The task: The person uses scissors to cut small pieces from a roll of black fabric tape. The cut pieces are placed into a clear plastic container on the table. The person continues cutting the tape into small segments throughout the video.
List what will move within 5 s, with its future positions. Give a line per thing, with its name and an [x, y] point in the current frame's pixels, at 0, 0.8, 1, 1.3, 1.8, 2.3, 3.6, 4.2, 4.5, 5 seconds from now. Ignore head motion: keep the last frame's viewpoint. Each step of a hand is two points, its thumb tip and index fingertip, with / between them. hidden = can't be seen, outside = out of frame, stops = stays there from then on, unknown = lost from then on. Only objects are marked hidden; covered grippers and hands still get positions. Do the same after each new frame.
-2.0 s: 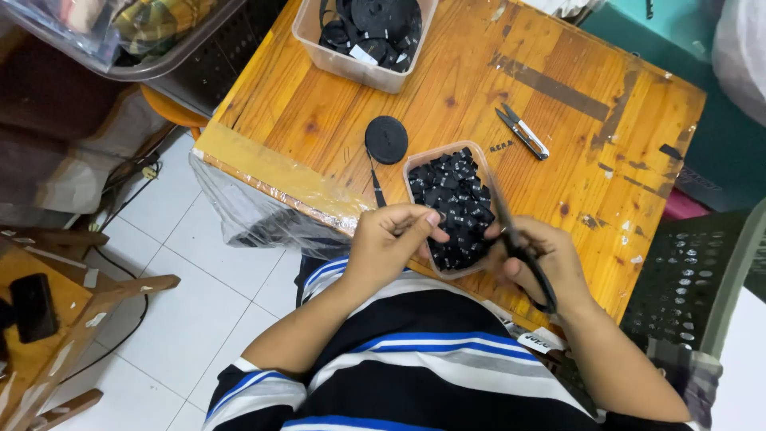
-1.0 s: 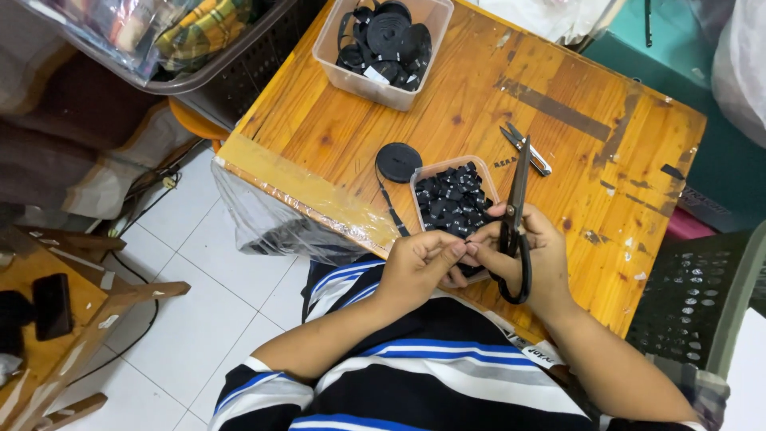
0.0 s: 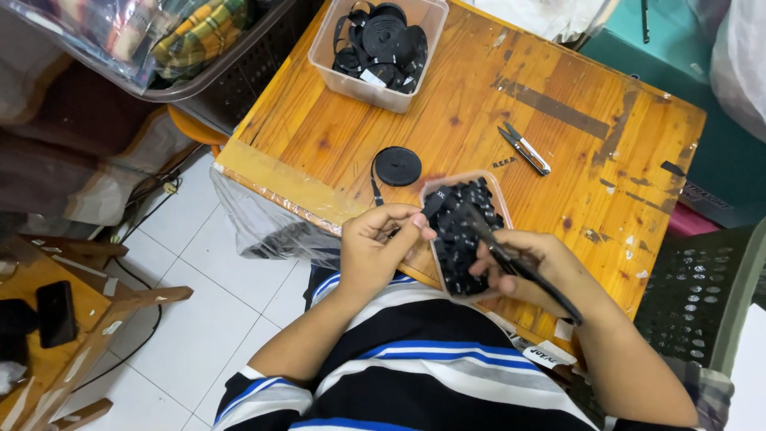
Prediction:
large black scissors: [505, 257] [491, 259] [490, 259] [489, 259] [489, 258] [518, 240] [551, 211] [516, 200] [523, 223] [510, 248]
roll of black fabric tape: [397, 166] [397, 166] [397, 166] [397, 165] [397, 165] [398, 166] [404, 181] [393, 171] [383, 170] [386, 170]
shallow clear plastic container of cut tape pieces: [467, 232] [470, 235] [470, 235] [470, 235] [470, 235] [470, 235] [476, 237] [449, 201] stops
left hand: [424, 219]/[429, 213] [439, 232]/[443, 229] [438, 232]/[444, 230] [439, 233]/[445, 231] [439, 230]/[445, 229] [455, 248]/[462, 246] [458, 250]/[461, 241] [449, 238]/[450, 232] [436, 228]/[437, 219] [424, 220]/[427, 212]
right hand: [493, 285]/[476, 254] [481, 278]/[468, 269] [479, 277]/[468, 269] [477, 274]/[469, 267] [475, 270]/[471, 270] [474, 266]/[489, 228] [510, 229]/[533, 203] [487, 211]/[503, 187] [493, 264]/[503, 220] [496, 293]/[486, 256]

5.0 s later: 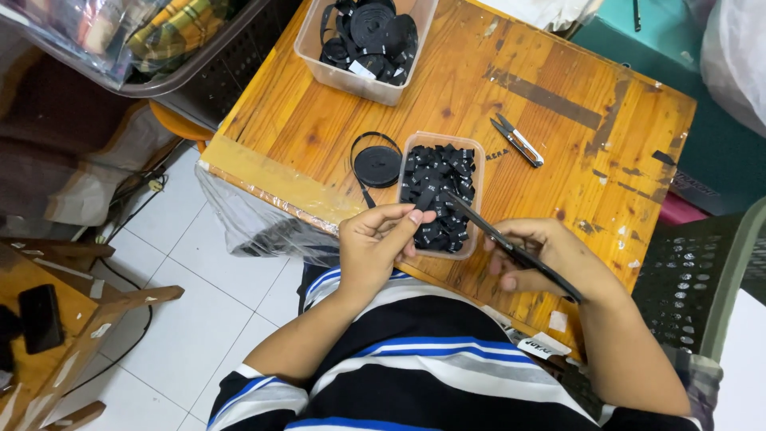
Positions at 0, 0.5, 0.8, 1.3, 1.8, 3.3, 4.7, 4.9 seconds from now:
large black scissors: [505, 243] [493, 252] [491, 253] [486, 251] [494, 238] [507, 245] [480, 248] [481, 248]
right hand: [492, 289]/[480, 251] [478, 280]/[468, 258] [474, 275]/[467, 260] [472, 274]/[467, 260] [472, 251]/[471, 243] [488, 297]/[482, 262] [463, 253]/[468, 272] [463, 253]/[470, 273]

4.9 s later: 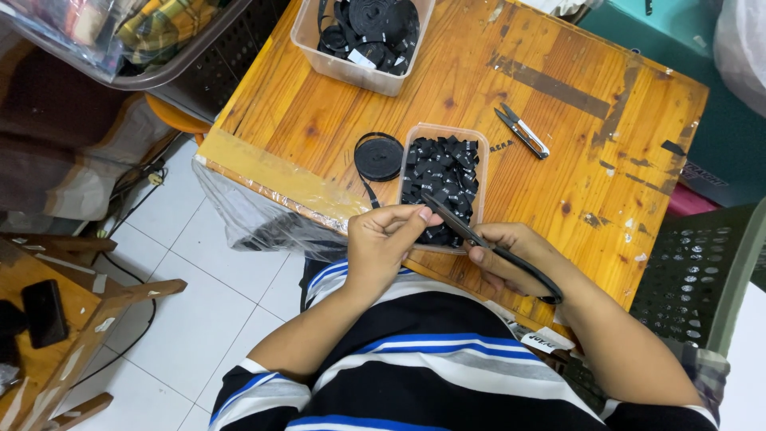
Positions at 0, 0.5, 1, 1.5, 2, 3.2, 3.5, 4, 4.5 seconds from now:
large black scissors: [485, 243] [482, 244] [503, 227] [520, 222] [530, 222] [488, 250] [486, 250] [481, 248] [486, 240]
left hand: [429, 214]/[432, 209] [428, 210]/[432, 205] [431, 214]/[439, 213] [468, 248]/[473, 244] [442, 228]/[448, 219] [431, 217]/[438, 214] stops
right hand: [467, 248]/[474, 269] [462, 256]/[469, 267] [466, 248]/[471, 220] [469, 240]/[487, 215] [505, 266]/[493, 208] [465, 272]/[460, 257] [462, 266]/[459, 257] [461, 263]/[460, 260] [463, 257]/[464, 246]

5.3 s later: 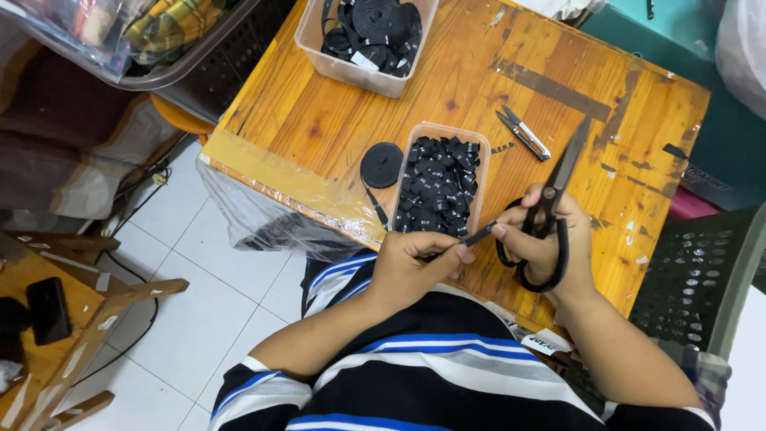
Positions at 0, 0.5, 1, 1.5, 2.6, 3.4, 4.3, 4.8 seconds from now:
large black scissors: [547, 210] [534, 215] [499, 253] [488, 251] [508, 225] [540, 207] [492, 250] [482, 248]
left hand: [466, 251]/[472, 248] [443, 226]/[449, 219] [422, 211]/[429, 204] [429, 214]/[432, 208] [463, 249]/[459, 209] [465, 252]/[467, 247] [433, 214]/[436, 209] [429, 213]/[433, 208]
right hand: [491, 229]/[524, 203] [506, 253]/[507, 211] [474, 283]/[470, 263] [465, 266]/[463, 262] [468, 251]/[481, 222] [491, 229]/[516, 201] [482, 303]/[472, 268] [462, 260]/[468, 269]

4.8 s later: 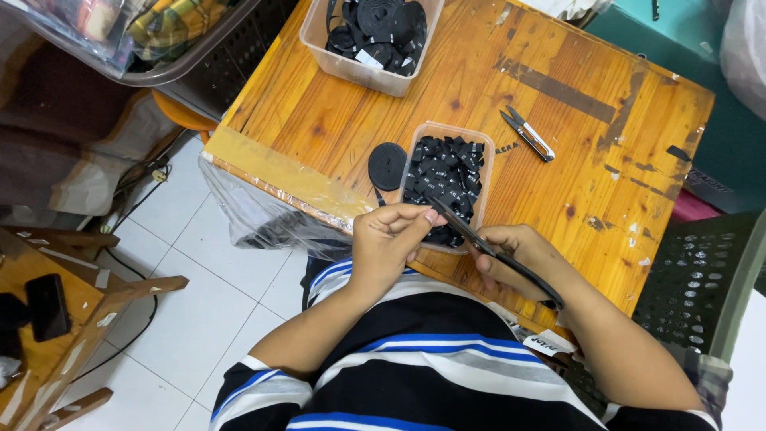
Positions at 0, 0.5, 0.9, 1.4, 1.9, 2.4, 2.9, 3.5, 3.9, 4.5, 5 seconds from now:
large black scissors: [486, 249] [485, 246] [521, 225] [543, 216] [538, 221] [496, 252] [486, 249] [482, 249] [482, 250] [496, 239] [544, 225]
left hand: [434, 213]/[437, 208] [432, 212]/[436, 206] [463, 239]/[464, 236] [466, 250]/[469, 239] [436, 214]/[442, 204] [418, 202]/[421, 194] [436, 213]/[438, 206] [434, 215]/[437, 207] [431, 215]/[434, 206] [428, 214]/[434, 208] [474, 253]/[476, 245]
right hand: [466, 260]/[471, 270] [467, 264]/[471, 266] [467, 247]/[490, 219] [487, 234]/[517, 209] [503, 279]/[505, 215] [496, 279]/[465, 252] [495, 270]/[461, 256] [492, 260]/[466, 267] [490, 261]/[467, 271] [477, 255]/[474, 254] [488, 246]/[515, 219]

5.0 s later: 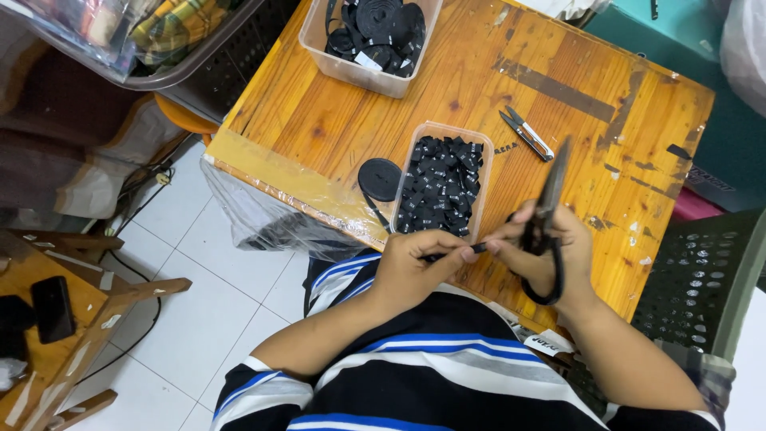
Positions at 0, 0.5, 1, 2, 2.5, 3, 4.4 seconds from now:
large black scissors: [542, 224] [539, 234] [497, 254] [492, 254] [490, 253] [491, 251] [543, 250]
left hand: [473, 252]/[475, 244] [433, 218]/[437, 211] [427, 210]/[435, 207] [436, 217]/[442, 215] stops
right hand: [487, 245]/[514, 218] [522, 294]/[508, 225] [477, 301]/[470, 261] [481, 280]/[473, 263] [472, 274]/[467, 261] [468, 277]/[466, 259] [527, 335]/[498, 241]

